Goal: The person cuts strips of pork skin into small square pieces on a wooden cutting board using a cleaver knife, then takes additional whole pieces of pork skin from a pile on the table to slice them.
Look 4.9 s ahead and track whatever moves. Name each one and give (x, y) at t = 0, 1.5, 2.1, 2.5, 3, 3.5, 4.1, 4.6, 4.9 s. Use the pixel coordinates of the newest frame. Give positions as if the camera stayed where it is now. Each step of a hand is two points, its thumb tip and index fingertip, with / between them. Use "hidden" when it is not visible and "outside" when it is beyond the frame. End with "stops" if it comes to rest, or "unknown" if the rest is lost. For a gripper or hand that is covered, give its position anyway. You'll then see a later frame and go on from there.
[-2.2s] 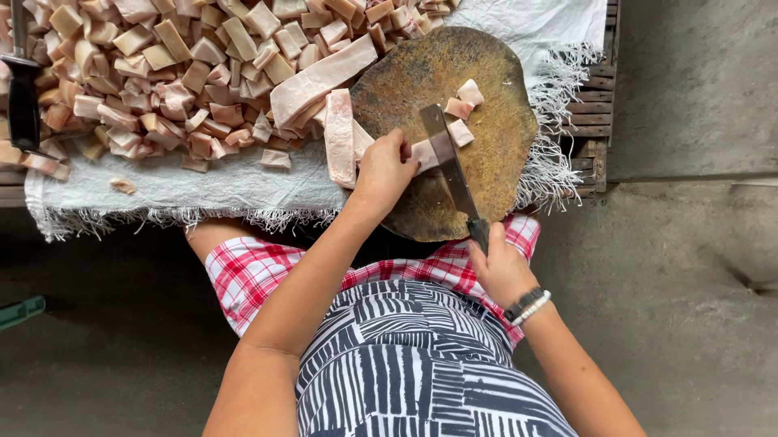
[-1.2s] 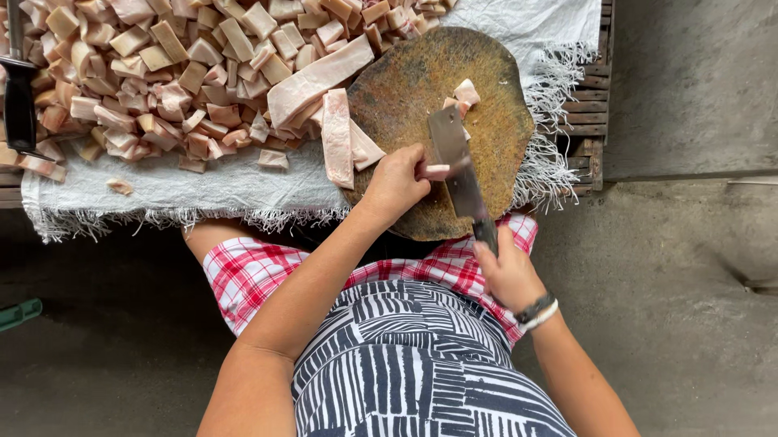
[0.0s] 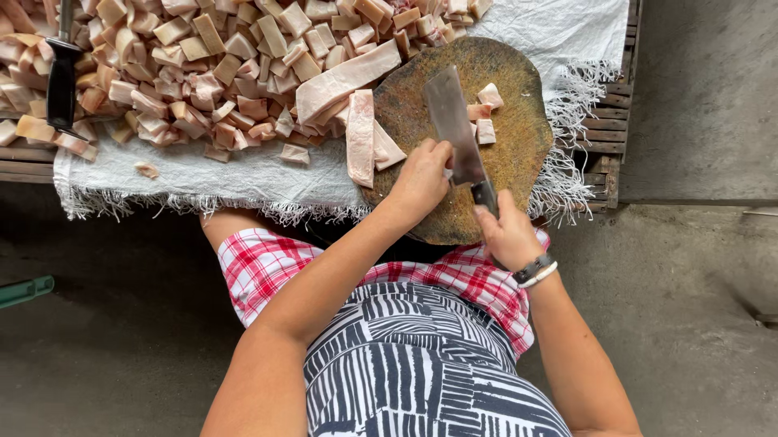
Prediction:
cleaver with black handle: (459, 140) (503, 166) (489, 214) (473, 180) (517, 137) (477, 182) (491, 194) (543, 136) (470, 182)
pink pork skin strip: (360, 137) (438, 157) (432, 167) (433, 165) (447, 155) (435, 156) (430, 152) (443, 148) (442, 156)
left hand: (438, 171)/(443, 155) (420, 168)/(416, 159) (413, 177)/(407, 169) (417, 187)/(413, 179) (430, 163)/(428, 155) (416, 155)/(412, 148) (416, 157)/(410, 151) (433, 148)/(425, 142) (424, 154)/(422, 146)
right hand: (479, 212)/(493, 212) (516, 241)/(530, 241) (504, 283)/(522, 281) (489, 248)/(509, 243) (514, 214)/(526, 215) (497, 243)/(515, 239) (504, 263)/(521, 260) (525, 239)/(539, 238) (489, 245)/(507, 242)

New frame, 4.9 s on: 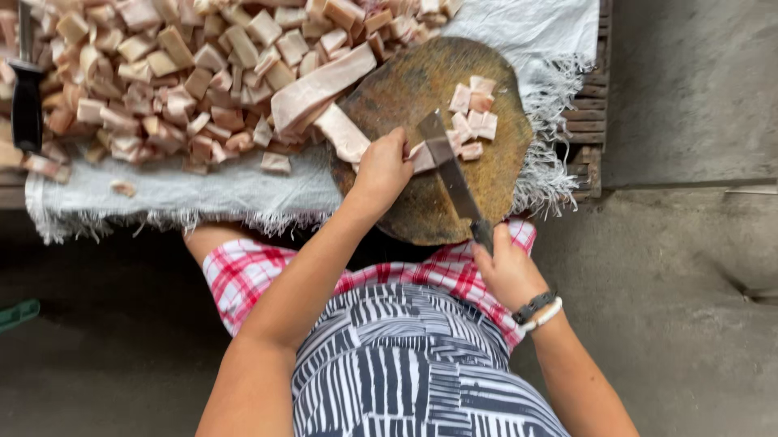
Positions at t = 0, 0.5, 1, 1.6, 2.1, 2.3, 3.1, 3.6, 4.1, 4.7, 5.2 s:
cleaver with black handle: (452, 180) (501, 127) (438, 175) (484, 120) (466, 152) (468, 144) (476, 136) (458, 177) (459, 189) (461, 165) (510, 115)
pale pork skin strip: (343, 132) (343, 132) (343, 132) (343, 132) (334, 126) (323, 122) (412, 173) (408, 176) (406, 165) (417, 157) (417, 158)
left hand: (405, 155)/(402, 147) (418, 154)/(407, 147) (410, 159)/(406, 148) (406, 140)/(412, 120) (356, 163)/(357, 140) (343, 158)/(333, 150) (376, 196)/(386, 187) (391, 203)/(392, 196) (389, 190)/(388, 184) (399, 179)/(398, 174) (408, 176)/(407, 165)
right hand: (475, 242)/(493, 238) (499, 220)/(513, 221) (459, 240)/(479, 234) (486, 209)/(500, 208) (484, 219)/(497, 220) (483, 218)/(497, 212) (492, 215)/(500, 218) (483, 246)/(497, 243) (488, 251)/(505, 248) (481, 233)/(495, 233) (493, 226)/(508, 228)

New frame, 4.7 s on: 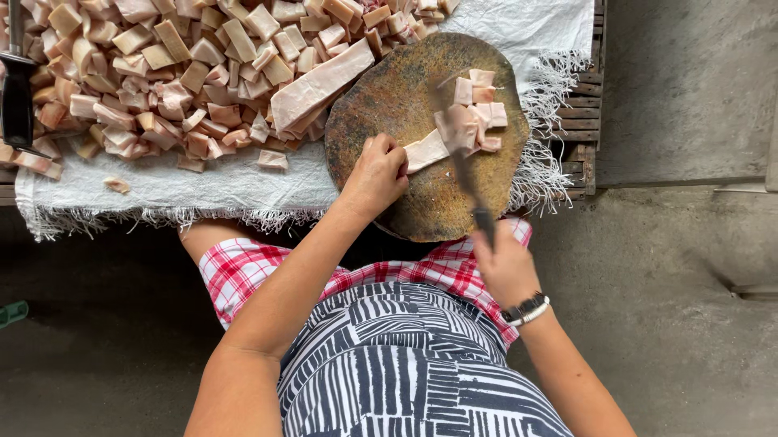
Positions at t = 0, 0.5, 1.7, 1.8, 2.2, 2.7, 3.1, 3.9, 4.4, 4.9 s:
cleaver with black handle: (462, 164) (513, 114) (465, 168) (478, 150) (446, 180) (496, 123) (443, 177) (477, 135) (447, 174) (443, 161)
pale pork skin strip: (421, 153) (421, 154) (405, 164) (417, 157) (413, 165) (419, 154) (412, 162) (414, 156) (415, 161) hidden
left hand: (399, 176)/(399, 171) (409, 173)/(409, 162) (398, 182)/(397, 167) (407, 178)/(407, 161) (408, 191)/(398, 168) (414, 173)/(407, 148) (404, 179)/(389, 156) (408, 168)/(409, 140) (411, 167)/(406, 153) (322, 95)/(302, 67)
right hand: (480, 232)/(495, 233) (493, 225)/(507, 227) (484, 236)/(497, 238) (490, 226)/(501, 231) (481, 238)/(499, 232) (500, 220)/(507, 226) (468, 243)/(487, 237) (487, 229)/(498, 232) (482, 246)/(491, 246) (476, 239)/(485, 239)

